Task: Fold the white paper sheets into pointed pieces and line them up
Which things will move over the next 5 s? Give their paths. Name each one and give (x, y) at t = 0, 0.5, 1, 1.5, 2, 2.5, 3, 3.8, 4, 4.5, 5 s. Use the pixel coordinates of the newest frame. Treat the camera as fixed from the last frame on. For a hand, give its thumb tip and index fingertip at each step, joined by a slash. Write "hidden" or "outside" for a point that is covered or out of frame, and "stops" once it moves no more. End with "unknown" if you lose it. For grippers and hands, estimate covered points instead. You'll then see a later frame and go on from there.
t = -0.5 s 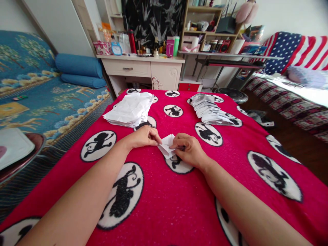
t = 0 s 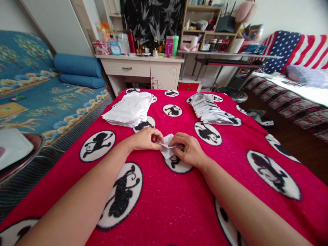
left hand: (163, 149)/(163, 145) (164, 147)/(162, 146) (165, 147)/(161, 146) (166, 147)/(161, 146) (166, 145)/(161, 146) (170, 142)/(165, 145) (172, 140)/(167, 142) (166, 152)/(165, 149) (164, 160)/(164, 156) (164, 159)/(162, 144) (161, 148)/(161, 146)
right hand: (178, 150)/(170, 148) (171, 146)/(167, 145) (168, 145)/(168, 144) (171, 147)/(168, 143) (169, 143)/(168, 140) (176, 143)/(171, 139) (174, 146)/(168, 132) (176, 153)/(171, 152) (173, 160)/(170, 158) (171, 151)/(174, 138) (174, 145)/(181, 149)

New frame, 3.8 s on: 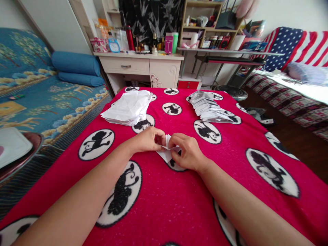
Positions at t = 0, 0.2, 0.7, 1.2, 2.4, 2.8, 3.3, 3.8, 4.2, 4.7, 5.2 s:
folded white paper: (166, 149) (165, 149) (168, 147) (169, 145) (168, 123) (170, 133) (171, 142) (170, 142) stops
left hand: (165, 151)/(164, 147) (163, 158)/(164, 154) (163, 157)/(161, 143) (161, 146)/(160, 144) (174, 130)/(170, 125) (171, 134)/(168, 129) (169, 139)/(168, 137) (170, 133)/(169, 136) (170, 134)/(168, 136) (170, 132)/(168, 134) (171, 131)/(171, 132)
right hand: (175, 151)/(170, 150) (172, 158)/(169, 157) (170, 150)/(173, 136) (173, 143)/(180, 147) (182, 126)/(184, 123) (178, 135)/(183, 139) (173, 139)/(174, 136) (172, 138)/(176, 132) (176, 137)/(176, 137) (172, 137)/(173, 137) (171, 136)/(173, 135)

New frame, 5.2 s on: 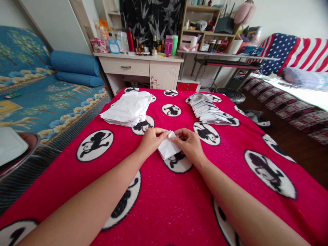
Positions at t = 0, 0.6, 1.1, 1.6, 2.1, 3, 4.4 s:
folded white paper: (168, 146) (166, 145) (164, 148) (164, 148) (164, 149) (162, 150) (160, 140)
left hand: (171, 133)/(171, 133) (168, 134)/(168, 133) (164, 143)/(163, 142) (157, 147)/(159, 142) (157, 143)/(156, 143) (151, 144)/(155, 146) (159, 134)/(158, 135)
right hand: (171, 137)/(172, 136) (172, 147)/(173, 143) (175, 146)/(172, 145) (177, 147)/(173, 147) (177, 147)/(172, 147) (170, 149)/(172, 152) (166, 142)/(167, 145)

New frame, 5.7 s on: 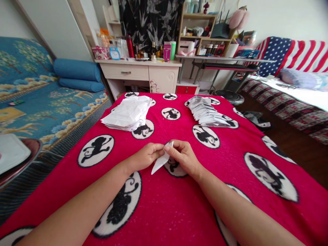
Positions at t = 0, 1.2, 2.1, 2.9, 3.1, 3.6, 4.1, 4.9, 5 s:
folded white paper: (162, 159) (162, 141) (162, 141) (170, 145) (161, 148) (163, 148) (166, 145) stops
left hand: (168, 151)/(168, 157) (159, 135)/(158, 133) (157, 135)/(162, 136) (167, 144)/(165, 140) (166, 149)/(167, 143) (162, 150)/(167, 144) (165, 146)/(169, 145) (160, 146)/(166, 140) (161, 145)/(165, 137)
right hand: (165, 147)/(168, 155) (168, 139)/(169, 151) (168, 145)/(165, 145) (170, 139)/(170, 137) (163, 147)/(164, 140) (162, 149)/(162, 141) (167, 147)/(163, 147) (171, 147)/(169, 143) (171, 147)/(171, 143)

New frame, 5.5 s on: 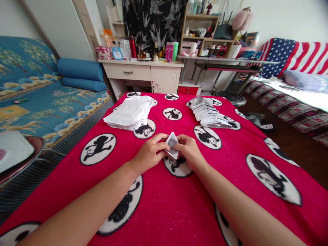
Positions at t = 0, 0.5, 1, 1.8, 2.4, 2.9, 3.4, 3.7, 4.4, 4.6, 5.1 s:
folded white paper: (172, 145) (173, 148) (168, 141) (172, 144) (164, 138) (164, 147) (169, 141) (169, 138) (166, 145) (166, 145) (164, 143)
left hand: (169, 152)/(171, 152) (165, 151)/(171, 154) (169, 145)/(164, 148) (172, 149)/(169, 143) (168, 142)/(164, 143) (164, 138)/(160, 148) (173, 147)/(169, 145) (171, 145)/(168, 154) (166, 141)/(164, 144) (166, 141)/(166, 143) (167, 142)/(169, 137)
right hand: (172, 147)/(173, 144) (172, 149)/(172, 149) (170, 142)/(168, 142) (176, 136)/(179, 146) (165, 145)/(166, 154) (162, 150)/(167, 153) (172, 138)/(172, 146) (168, 140)/(170, 143) (170, 140)/(169, 144) (172, 141)/(168, 141) (170, 146)/(166, 147)

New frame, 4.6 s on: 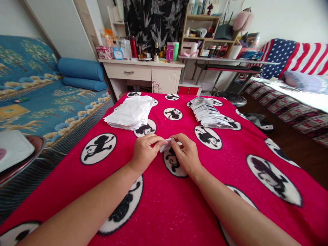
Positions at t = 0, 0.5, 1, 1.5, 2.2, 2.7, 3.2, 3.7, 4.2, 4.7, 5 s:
left hand: (167, 141)/(167, 143) (168, 142)/(170, 137) (167, 145)/(168, 141) (155, 142)/(162, 139) (160, 146)/(167, 146) (157, 144)/(167, 140) (169, 151)/(166, 147) (166, 146)/(164, 137) (162, 142)/(160, 140) (157, 138)/(158, 140) (165, 145)/(163, 145)
right hand: (173, 141)/(169, 141) (170, 146)/(167, 147) (170, 150)/(164, 147) (174, 145)/(169, 142) (183, 146)/(172, 140) (177, 151)/(166, 140) (172, 142)/(171, 141) (171, 144)/(175, 141) (173, 142)/(173, 143) (175, 143)/(180, 149) (175, 144)/(180, 145)

